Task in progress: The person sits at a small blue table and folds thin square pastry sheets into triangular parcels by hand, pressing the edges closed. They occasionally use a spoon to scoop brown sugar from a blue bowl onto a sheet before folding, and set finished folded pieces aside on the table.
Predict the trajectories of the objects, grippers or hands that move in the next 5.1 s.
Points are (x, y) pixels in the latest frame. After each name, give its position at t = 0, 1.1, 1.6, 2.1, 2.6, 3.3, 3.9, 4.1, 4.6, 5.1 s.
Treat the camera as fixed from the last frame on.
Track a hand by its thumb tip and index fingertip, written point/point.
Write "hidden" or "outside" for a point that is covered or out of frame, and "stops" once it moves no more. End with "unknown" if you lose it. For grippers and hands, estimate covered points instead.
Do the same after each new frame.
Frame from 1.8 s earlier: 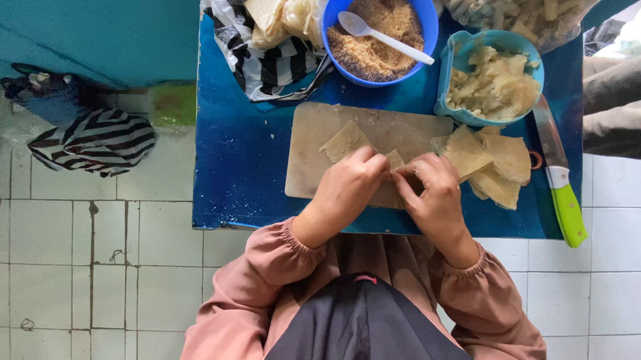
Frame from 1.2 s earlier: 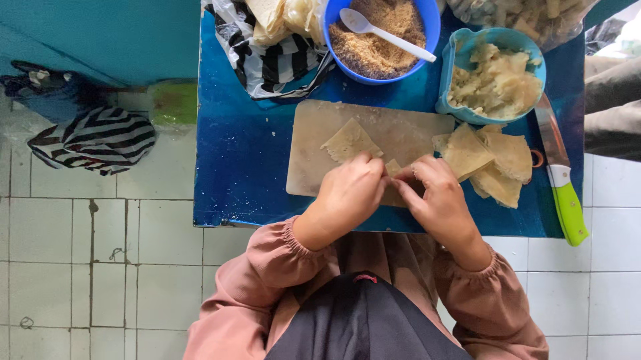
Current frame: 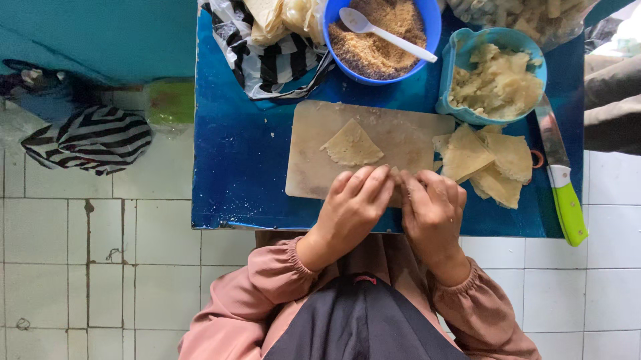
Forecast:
white plastic spoon: (387, 36) (387, 36) (422, 37) (413, 22) (467, 43) (404, 179) (429, 104) (409, 19) (386, 38) (386, 38)
triangular pastry sheet: (352, 145) (363, 145) (389, 164) (375, 170) (367, 168) (357, 162) (363, 164) (364, 164) (366, 164) (362, 161)
left hand: (381, 196)/(388, 174) (352, 140)/(348, 124) (385, 155)/(384, 140) (362, 167)/(360, 155) (352, 164)/(353, 147) (341, 166)/(339, 141) (349, 166)/(347, 147) (354, 169)/(354, 154) (359, 173)/(356, 167) (357, 174)/(355, 153)
right hand: (406, 189)/(406, 171) (459, 56)/(475, 39) (468, 48)/(464, 42) (435, 10)/(422, 17) (506, 26)/(484, 39) (432, 187)/(421, 176) (456, 121)/(460, 120) (445, 22)/(442, 19) (386, 177)/(395, 173) (377, 168)/(381, 157)

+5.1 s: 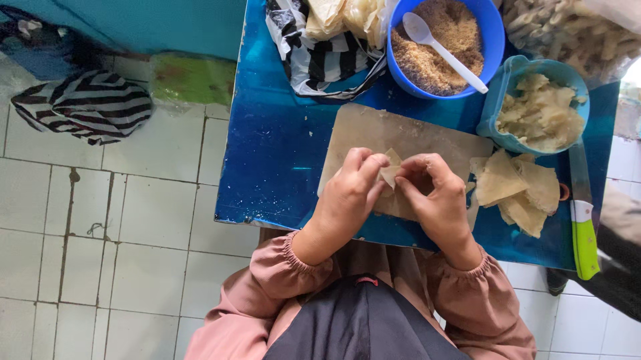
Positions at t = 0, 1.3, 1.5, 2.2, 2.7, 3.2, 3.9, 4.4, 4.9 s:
triangular pastry sheet: (391, 171) (388, 164) (386, 162) (387, 176) (389, 165) (413, 130) hidden hidden hidden
stack of pastry sheets: (499, 178) (499, 178) (499, 178) (499, 178) (499, 178) (499, 178) (499, 178) (490, 166) (403, 158)
left hand: (381, 182)/(383, 162) (376, 177)/(373, 172) (379, 170)/(372, 168) (383, 178)/(386, 167) (371, 178)/(383, 151) (346, 168)/(340, 134) (344, 172)/(340, 162) (428, 181)/(444, 166) (377, 162)/(398, 133)
right hand: (399, 178)/(405, 168) (393, 185)/(394, 177) (397, 172)/(400, 166) (394, 183)/(393, 170) (403, 185)/(396, 159) (422, 138)/(423, 127) (521, 193)/(522, 183) (489, 183)/(495, 169) (398, 176)/(401, 166)

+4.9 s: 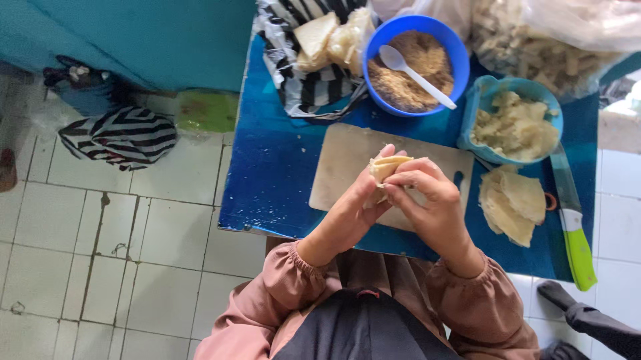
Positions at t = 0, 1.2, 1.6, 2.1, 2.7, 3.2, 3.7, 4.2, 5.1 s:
stack of pastry sheets: (388, 170) (319, 151) (319, 151) (319, 151) (319, 151) (319, 151) (325, 149) (337, 154) (298, 150)
triangular pastry sheet: hidden (419, 172) (418, 182) (389, 196) (369, 186) (388, 186) (425, 192) stops
left hand: (366, 175)/(389, 150) (393, 178)/(419, 157) (412, 196)/(421, 165) (375, 189)/(379, 170) (368, 183)/(368, 174) (377, 183)/(375, 173) (337, 161)/(333, 142) (337, 157)/(338, 140) (348, 166)/(347, 147)
right hand: (388, 189)/(390, 179) (402, 204)/(413, 192) (423, 205)/(422, 201) (416, 199)/(413, 196) (472, 186)/(479, 185) (406, 187)/(406, 180) (462, 183)/(468, 172) (354, 144)/(352, 135) (402, 153)/(402, 144)

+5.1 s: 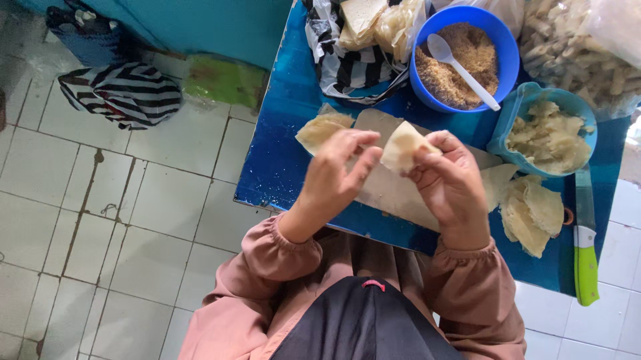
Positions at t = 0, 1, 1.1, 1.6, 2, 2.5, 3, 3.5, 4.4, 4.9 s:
stack of pastry sheets: (322, 131) (332, 134) (334, 135) (377, 152) (468, 193) (489, 200) (449, 199) (480, 200) (475, 204) (461, 212)
triangular pastry sheet: (405, 148) (377, 139) stops
left hand: (372, 154)/(374, 136) (321, 130)/(310, 127) (326, 134)/(315, 132) (368, 174)/(361, 155) (403, 170)/(406, 167) (470, 212)/(472, 199) (429, 186)/(430, 181) (408, 178)/(412, 176) (460, 208)/(462, 203) (443, 205)/(446, 205)
right hand: (426, 149)/(428, 141) (383, 150)/(383, 146) (367, 151)/(366, 148) (379, 169)/(383, 155) (474, 203)/(475, 194) (471, 226)/(487, 213) (481, 202)/(500, 188) (498, 201)/(503, 197) (470, 211)/(483, 205) (471, 212)/(471, 206)

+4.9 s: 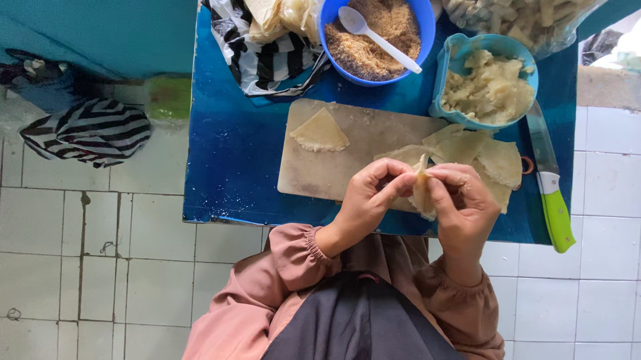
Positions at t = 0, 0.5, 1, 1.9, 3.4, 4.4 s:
stack of pastry sheets: (422, 183) (418, 185) (396, 170) (414, 180) (359, 187) (312, 162)
left hand: (407, 178)/(411, 178) (403, 183)/(403, 160) (384, 161)/(402, 152) (395, 180)/(403, 155) (354, 176)/(367, 174) (300, 135)/(308, 118)
right hand: (434, 180)/(433, 175) (449, 176)/(454, 166) (496, 169)/(491, 165) (422, 179)/(421, 175) (375, 208)/(374, 186) (347, 145)/(345, 139)

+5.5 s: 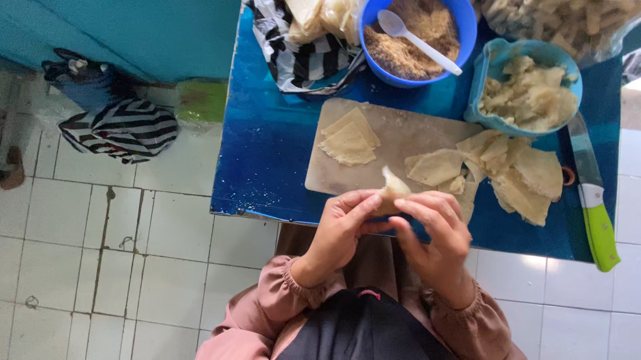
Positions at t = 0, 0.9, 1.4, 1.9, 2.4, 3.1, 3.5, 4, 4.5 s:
stack of pastry sheets: (393, 190) (399, 217) hidden hidden hidden hidden hidden hidden hidden
small pastry piece: hidden hidden (368, 199) (350, 169) (296, 129) stops
thin pastry sheet: hidden hidden (540, 164) (504, 164) stops
triangular pastry sheet: (436, 166) (436, 166) (436, 166) (421, 169) (475, 152) (365, 181) (351, 165) (337, 159) (337, 159)
torn pastry sheet: (461, 195) (461, 195) (461, 195) (461, 195) (461, 195) (461, 195) (461, 195) (474, 205) (470, 205)
left hand: (373, 200)/(389, 194) (360, 212)/(366, 210) (361, 187)/(358, 183) (357, 165)/(355, 160) (306, 139)/(294, 119) (358, 173)/(360, 162) (341, 160)/(341, 145) (375, 175)/(380, 165) (446, 203)/(452, 198)
right hand: (391, 215)/(401, 200) (447, 212)/(446, 210) (539, 167)/(548, 169) (422, 174)/(418, 155) (484, 170)/(494, 144) (381, 183)/(388, 162) (363, 177)/(370, 163) (485, 202)/(484, 204) (491, 214)/(464, 207)

